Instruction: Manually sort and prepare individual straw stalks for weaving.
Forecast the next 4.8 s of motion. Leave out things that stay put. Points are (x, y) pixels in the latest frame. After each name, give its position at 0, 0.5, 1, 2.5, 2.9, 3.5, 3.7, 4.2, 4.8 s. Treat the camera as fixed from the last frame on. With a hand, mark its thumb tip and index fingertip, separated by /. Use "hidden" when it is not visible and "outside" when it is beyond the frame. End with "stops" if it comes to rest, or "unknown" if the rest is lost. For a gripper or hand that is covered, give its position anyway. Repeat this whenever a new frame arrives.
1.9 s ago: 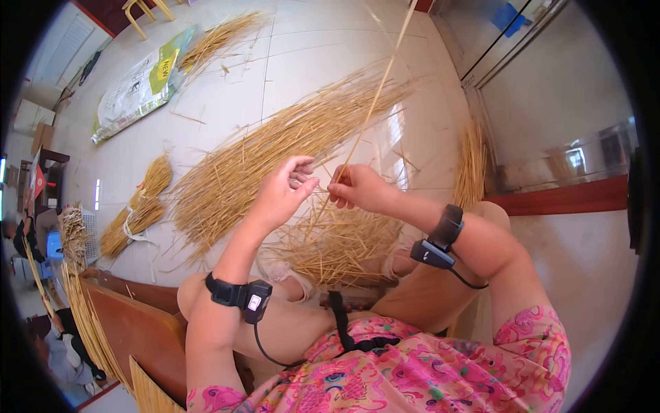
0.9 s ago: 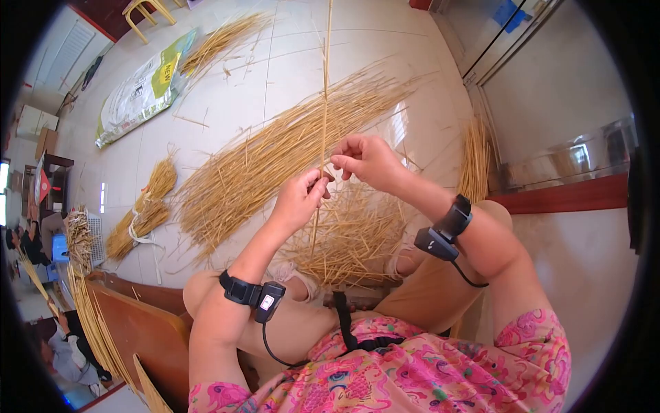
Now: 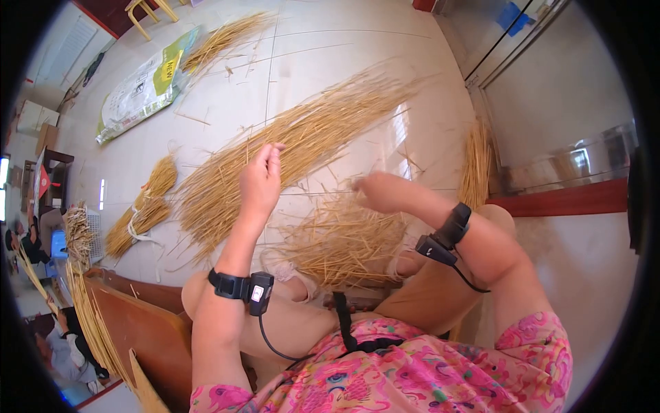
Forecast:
long straw stalk: (384, 104) (416, 99) (417, 112) (413, 94) (416, 99) (427, 109) (411, 101) (399, 102) (424, 119)
left hand: (276, 152)/(281, 152) (313, 172)/(312, 167) (306, 160)/(309, 161) (321, 183)/(323, 177) (319, 184)/(318, 180) (282, 163)/(283, 163) (318, 184)/(319, 180) (319, 187)/(321, 185) (279, 165)/(282, 166)
right hand: (359, 199)/(361, 192) (368, 123)/(362, 135) (348, 148)/(345, 154) (337, 162)/(339, 165) (334, 170)/(336, 173) (351, 148)/(351, 151) (345, 156)/(345, 157) (339, 167)/(339, 166) (345, 159)/(343, 159)

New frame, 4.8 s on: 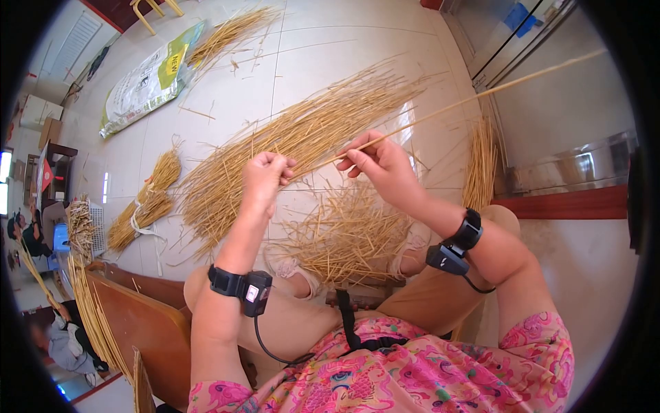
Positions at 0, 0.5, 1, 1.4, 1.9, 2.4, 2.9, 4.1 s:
long straw stalk: (433, 115) (420, 92) (426, 99) (448, 102) (435, 101) (432, 106) (404, 120) (392, 148)
left hand: (284, 160)/(287, 160) (328, 179)/(331, 180) (319, 179)/(320, 180) (292, 171)/(294, 174) (320, 186)/(317, 183) (305, 169)/(301, 147) (307, 165)/(303, 165) (302, 150)/(303, 154)
right hand: (352, 154)/(350, 153) (351, 155)/(349, 153) (348, 158)/(345, 159) (367, 136)/(365, 136) (351, 153)/(347, 155) (366, 131)/(355, 135) (383, 114)/(379, 120) (348, 154)/(340, 160)

